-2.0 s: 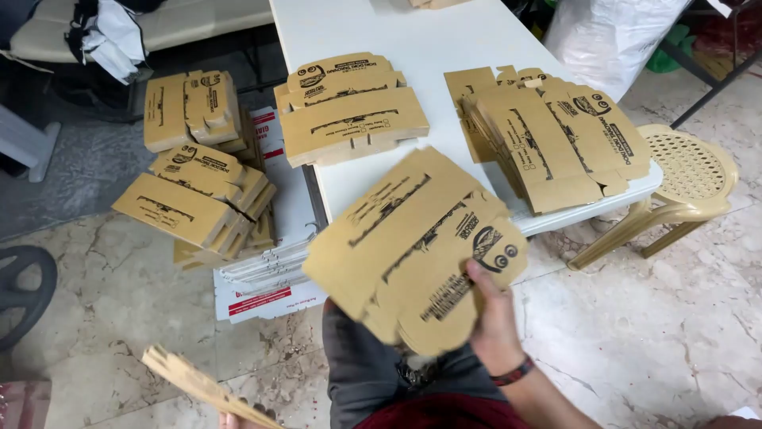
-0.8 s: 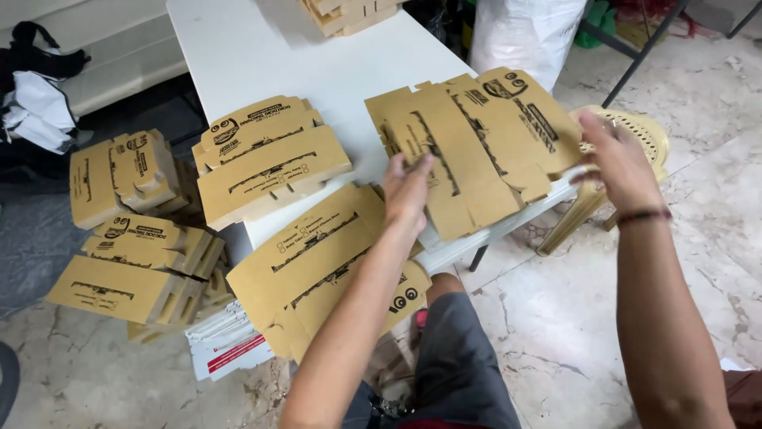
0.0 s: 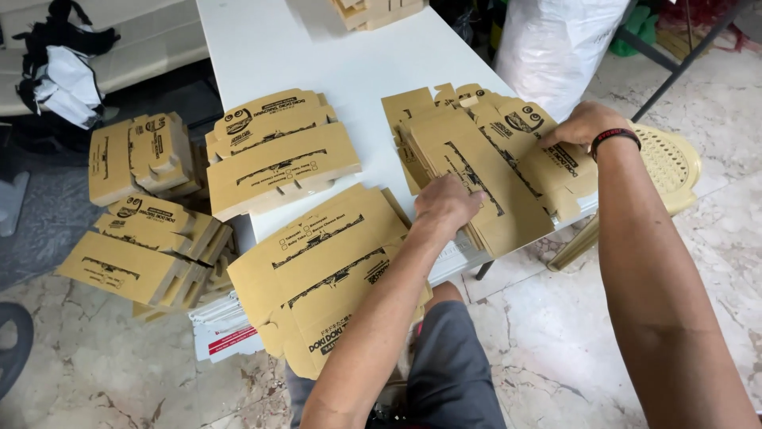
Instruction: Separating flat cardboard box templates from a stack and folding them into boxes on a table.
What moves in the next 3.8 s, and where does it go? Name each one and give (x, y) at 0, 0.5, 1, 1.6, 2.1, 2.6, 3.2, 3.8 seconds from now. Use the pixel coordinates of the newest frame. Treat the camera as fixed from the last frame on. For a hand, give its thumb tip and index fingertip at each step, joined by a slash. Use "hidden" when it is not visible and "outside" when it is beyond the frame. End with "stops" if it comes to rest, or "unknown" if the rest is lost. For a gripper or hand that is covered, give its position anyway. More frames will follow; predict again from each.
bundle of flat brown box templates: (500, 173) (498, 169) (502, 169) (510, 123) (317, 245) (310, 241) (315, 248) (588, 306)
left hand: (487, 195)/(466, 215) (486, 196)/(466, 211) (485, 196)/(466, 206) (426, 160)/(364, 106) (248, 272)/(200, 230) (260, 285)/(239, 263) (255, 291)/(231, 273) (499, 341)/(480, 353)
right hand: (537, 147)/(565, 141) (537, 146)/(575, 137) (536, 148)/(579, 129) (481, 141)/(527, 110) (295, 234)/(330, 198) (344, 227)/(338, 127) (286, 257)/(317, 217) (600, 298)/(628, 282)

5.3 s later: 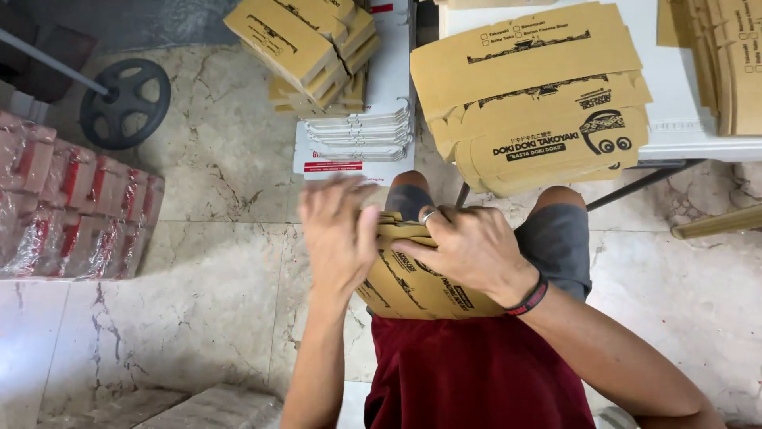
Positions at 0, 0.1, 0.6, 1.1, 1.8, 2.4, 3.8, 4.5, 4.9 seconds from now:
bundle of flat brown box templates: (423, 272) (416, 272) (425, 253) (425, 259) (425, 265) (434, 264) (430, 252) stops
left hand: (372, 208)/(364, 214) (375, 201)/(377, 234) (360, 192)/(366, 231) (338, 197)/(349, 239) (334, 201)/(346, 245) (337, 201)/(347, 245) (342, 200)/(352, 242) stops
right hand: (397, 245)/(434, 227) (391, 251)/(427, 226) (403, 247)/(427, 226) (489, 292)/(468, 267) (488, 285)/(469, 270) (486, 274)/(469, 258) (484, 260)/(461, 242) (477, 288)/(461, 256) (477, 252)/(458, 241)

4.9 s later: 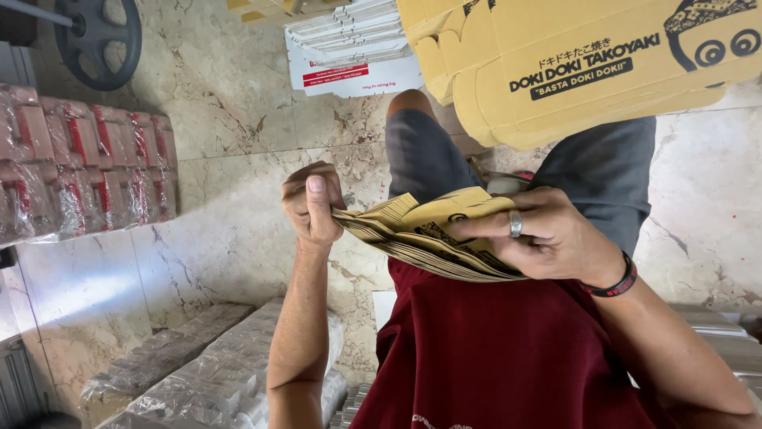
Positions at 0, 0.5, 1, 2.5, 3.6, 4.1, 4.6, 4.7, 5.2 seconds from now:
bundle of flat brown box templates: (426, 234) (425, 234) (426, 232) (434, 225) (415, 226) (457, 223) outside outside outside
batch of printed cardboard box blanks: hidden hidden hidden hidden (423, 340) outside outside stops
left hand: (315, 178)/(338, 218) (317, 177)/(335, 215) (317, 176)/(335, 214) (329, 172)/(341, 210) (360, 222)/(368, 209) (380, 227)/(375, 213) outside unknown
right hand: (484, 233)/(456, 227) (476, 288)/(453, 230) (478, 270)/(455, 222) (487, 211)/(466, 203) (497, 364)/(464, 336) unknown

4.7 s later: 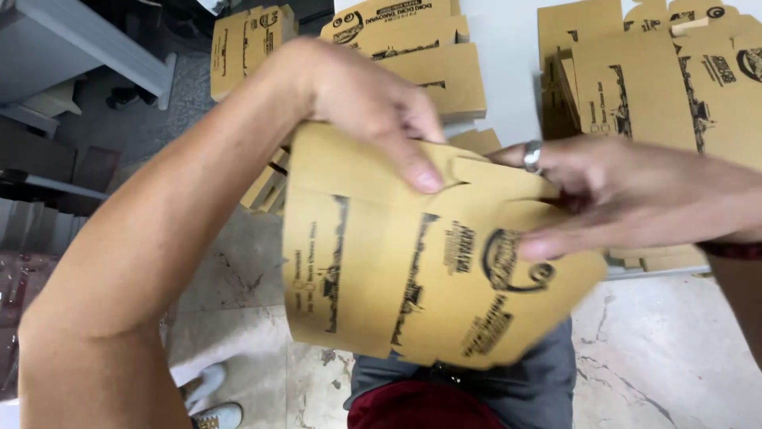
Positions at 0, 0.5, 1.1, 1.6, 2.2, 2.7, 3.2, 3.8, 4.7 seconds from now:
stack of flat brown box templates: (474, 141) (474, 141) (474, 141) (474, 141) (351, 237) (306, 284) (320, 241) (287, 318) (335, 327)
bundle of flat brown box templates: (429, 250) (463, 268) (440, 249) (404, 235) (406, 245) (381, 266) hidden hidden hidden
left hand: (433, 188)/(423, 207) (498, 158)/(519, 114) (340, 230)/(333, 220) (307, 231)/(291, 213) (326, 210)/(330, 216) (311, 244)/(308, 223) (292, 225)/(268, 174) (311, 271)/(267, 201) (338, 270)/(294, 207)
right hand: (533, 241)/(476, 165) (540, 274)/(545, 237) (500, 275)/(541, 220) (480, 287)/(528, 228) (463, 204)/(528, 185) (463, 206)/(509, 187) (529, 190)/(598, 132) (511, 292)/(662, 192) (578, 214)/(567, 199)

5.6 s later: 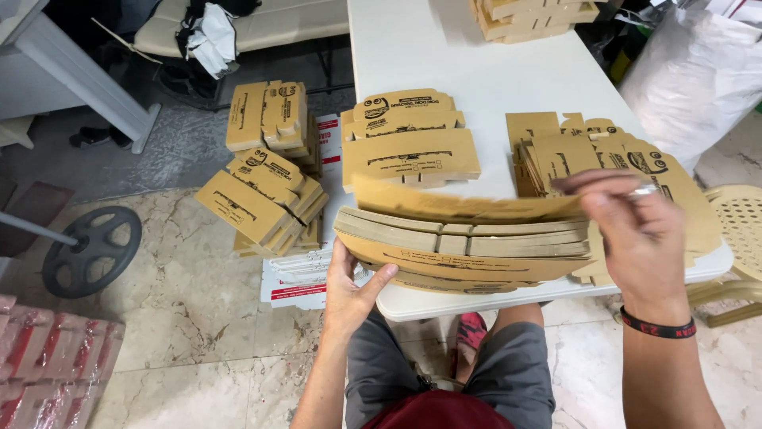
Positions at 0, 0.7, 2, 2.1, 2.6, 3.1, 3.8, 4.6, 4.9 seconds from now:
stack of flat brown box templates: (462, 248) (460, 246) (416, 110) (412, 107) (407, 126) stops
left hand: (394, 266)/(364, 226) (395, 264)/(364, 225) (363, 112)/(360, 111) (362, 106)/(360, 108) (363, 127)/(353, 134) (423, 62)/(396, 63) (428, 70)/(413, 82) (479, 251)/(480, 225) (590, 149)/(581, 120)
right hand: (602, 191)/(596, 192) (553, 258)/(615, 183) (476, 80)/(485, 85) (469, 76)/(482, 79) (460, 99)/(472, 110) (412, 202)/(418, 207) (423, 200)/(421, 200) (621, 229)/(619, 229) (704, 260)/(719, 263)

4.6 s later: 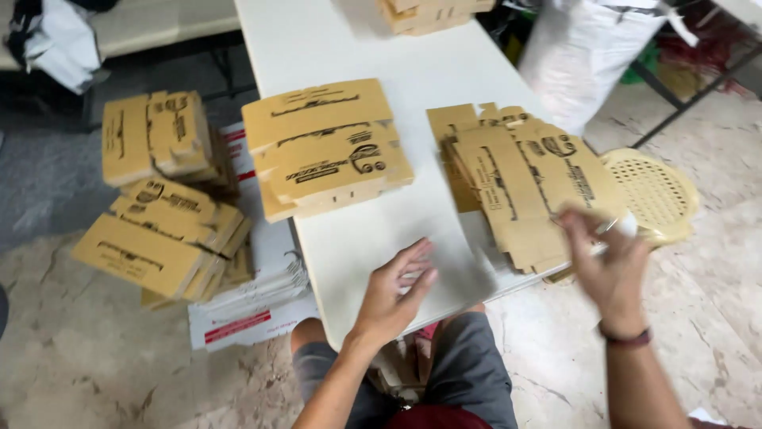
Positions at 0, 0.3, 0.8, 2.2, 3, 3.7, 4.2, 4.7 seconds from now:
batch of printed cardboard box blanks: (538, 191) (538, 191) (538, 191) (567, 245) (507, 227) (380, 244) (395, 254) (389, 250)
left hand: (432, 269)/(428, 239) (518, 145)/(503, 116) (520, 149)/(493, 135) (528, 169)/(516, 168) (411, 251)/(393, 197) (332, 285)/(296, 249) (341, 293)/(306, 257) (344, 294)/(301, 252)
right hand: (561, 224)/(557, 222) (628, 238)/(636, 235) (601, 253)/(604, 255) (585, 285)/(584, 273) (543, 275)/(554, 229) (437, 254)/(449, 220) (458, 247)/(468, 187) (444, 218)/(443, 215)

